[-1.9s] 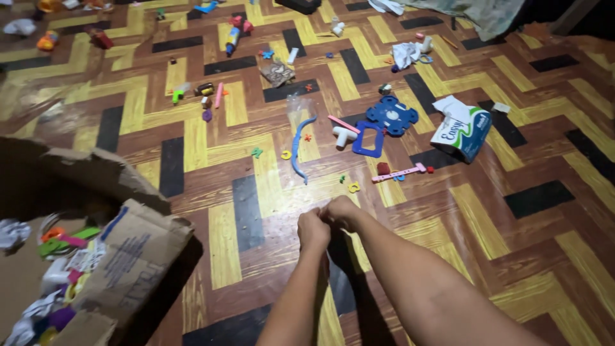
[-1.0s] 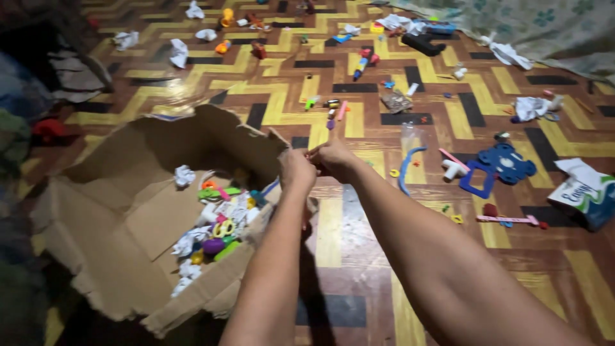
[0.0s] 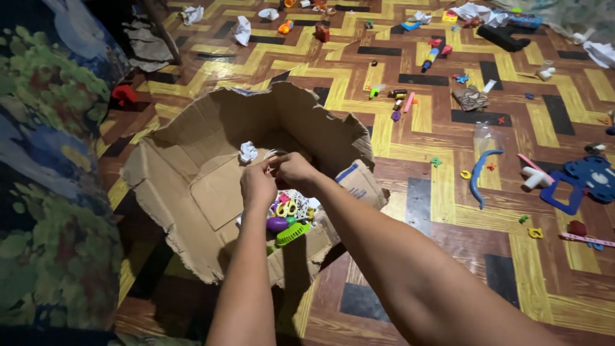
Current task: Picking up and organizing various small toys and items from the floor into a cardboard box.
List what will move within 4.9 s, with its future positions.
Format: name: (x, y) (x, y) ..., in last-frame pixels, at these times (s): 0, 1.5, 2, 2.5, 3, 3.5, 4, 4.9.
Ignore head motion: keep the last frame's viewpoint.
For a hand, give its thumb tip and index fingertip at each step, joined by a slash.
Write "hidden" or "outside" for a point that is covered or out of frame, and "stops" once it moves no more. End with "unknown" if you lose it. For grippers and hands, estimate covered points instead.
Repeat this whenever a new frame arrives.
tiny bright green toy: (524, 219) (524, 219) (514, 218) (506, 217) (499, 216) (499, 169) (428, 148) (327, 158)
left hand: (267, 170)/(272, 158) (444, 177)/(453, 161) (474, 179)/(487, 165) (502, 207)/(504, 199) (507, 214)/(504, 212) (495, 174)/(493, 168) (414, 152)/(411, 145) (320, 162)/(318, 153)
right hand: (274, 174)/(264, 169) (443, 179)/(438, 171) (479, 179)/(472, 175) (496, 214)/(498, 212) (492, 218)/(493, 219) (493, 175)/(495, 175) (414, 149)/(415, 152) (324, 159)/(324, 152)

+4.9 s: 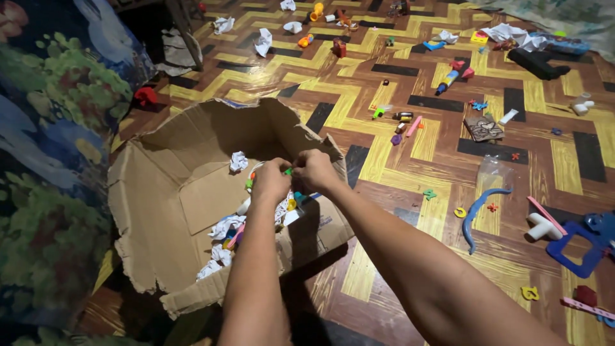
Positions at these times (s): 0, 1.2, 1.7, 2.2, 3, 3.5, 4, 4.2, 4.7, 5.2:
small yellow ring piece: (459, 211) (459, 211) (459, 211) (451, 211) (439, 211) (412, 182) (335, 171) (306, 181) hidden hidden
left hand: (288, 175)/(289, 165) (356, 167)/(353, 153) (466, 196)/(465, 175) (451, 211)/(448, 194) (432, 208)/(428, 202) (406, 180)/(401, 175) (332, 169)/(331, 162) (306, 176)/(305, 168) (289, 175)/(294, 169) (285, 177)/(288, 172)
right hand: (294, 173)/(297, 165) (368, 162)/(355, 155) (474, 184)/(461, 178) (461, 205)/(448, 195) (448, 211)/(440, 205) (418, 186)/(407, 176) (346, 175)/(333, 165) (315, 180)/(308, 169) (290, 183)/(289, 173) (282, 183)/(281, 173)

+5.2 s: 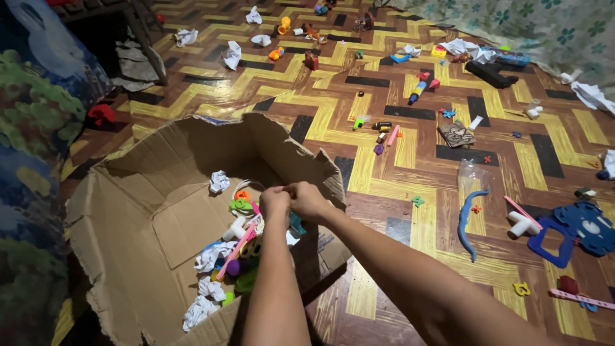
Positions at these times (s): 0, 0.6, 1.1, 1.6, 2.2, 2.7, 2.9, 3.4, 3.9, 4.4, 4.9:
small mint green figure piece: (417, 201) (417, 201) (417, 201) (417, 201) (417, 201) (417, 201) (417, 201) (417, 201) (417, 201) (423, 210) (422, 213)
left hand: (284, 195)/(286, 190) (286, 195)/(286, 193) (299, 181)/(298, 176) (361, 168)/(362, 165) (436, 208)/(431, 202) (426, 207)/(432, 202) (427, 205)/(437, 200) (395, 207)/(394, 201) (404, 215)/(401, 207) (418, 214)/(414, 208) (404, 208)/(402, 201)
right hand: (285, 202)/(281, 191) (285, 204)/(284, 192) (303, 199)/(301, 183) (362, 186)/(357, 177) (421, 214)/(422, 214) (432, 210)/(433, 208) (430, 207)/(435, 206) (412, 209)/(412, 209) (423, 213)/(416, 209) (428, 213)/(421, 210) (431, 212)/(432, 206)

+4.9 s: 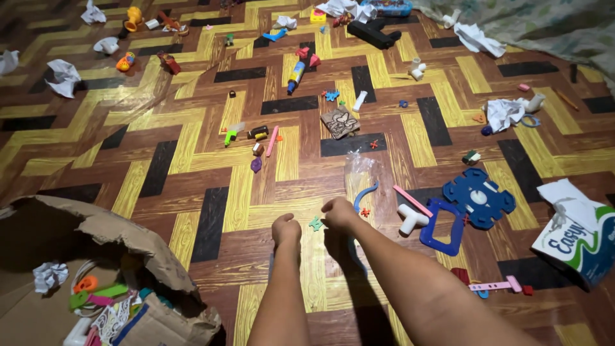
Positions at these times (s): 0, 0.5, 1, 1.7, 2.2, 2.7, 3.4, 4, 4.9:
small mint green figure piece: (315, 223) (324, 219) (324, 216) (228, 204) (106, 261) (89, 286) hidden hidden hidden
left hand: (292, 225)/(291, 215) (319, 221)/(318, 217) (321, 217)/(320, 212) (231, 209)/(222, 208) (107, 262)/(102, 258) (86, 284)/(83, 279) (85, 238)/(44, 233) (321, 185)/(313, 163) (391, 211)/(391, 199)
right hand: (324, 219)/(324, 210) (330, 222)/(330, 222) (329, 221)/(334, 221) (230, 208)/(233, 209) (112, 259)/(115, 255) (97, 286)/(94, 274) (119, 261)/(107, 226) (319, 190)/(320, 187) (395, 213)/(389, 205)

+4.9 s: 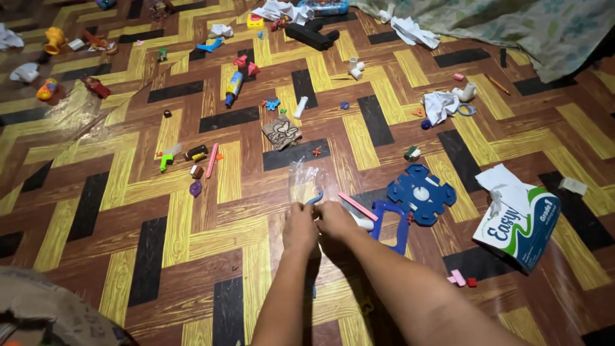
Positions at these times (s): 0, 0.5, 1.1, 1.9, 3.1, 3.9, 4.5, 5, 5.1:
small orange-red jack piece: hidden hidden (301, 216) (139, 237) hidden hidden hidden hidden hidden
blue plastic toy bow: (313, 204) (313, 204) (313, 204) (313, 204) (313, 204) (313, 204) (313, 204) (313, 204) (307, 232)
left hand: (313, 221)/(314, 209) (316, 225)/(317, 222) (296, 219)/(300, 215) (127, 246)/(134, 236) outside (169, 238)/(166, 220) (300, 213)/(299, 202) (306, 230)/(305, 221) (305, 235)/(301, 222)
right hand: (317, 223)/(313, 215) (319, 228)/(320, 226) (301, 216)/(301, 213) (138, 239)/(141, 236) outside (175, 243)/(168, 230) (301, 217)/(299, 206) (310, 235)/(304, 222) (310, 237)/(303, 224)

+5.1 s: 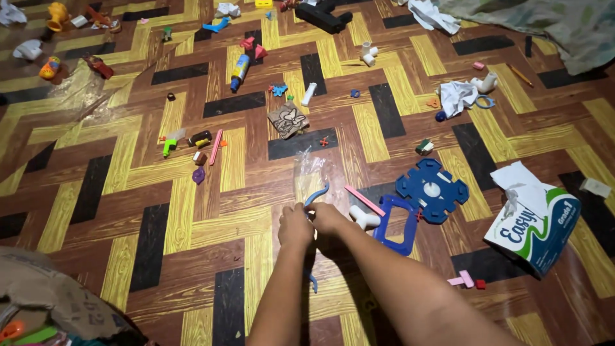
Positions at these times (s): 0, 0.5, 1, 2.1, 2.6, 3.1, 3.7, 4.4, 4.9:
blue plastic toy bow: (308, 217) (305, 220) (281, 230) (235, 245) (146, 257) outside hidden hidden hidden
left hand: (306, 220)/(302, 207) (303, 221)/(293, 214) (287, 225)/(279, 212) (256, 232)/(249, 216) (207, 225)/(197, 212) (131, 234)/(122, 225) outside outside outside
right hand: (311, 222)/(305, 209) (311, 223)/(300, 207) (306, 220)/(289, 204) (271, 233)/(270, 214) (218, 224)/(210, 213) (134, 242)/(124, 230) outside outside outside

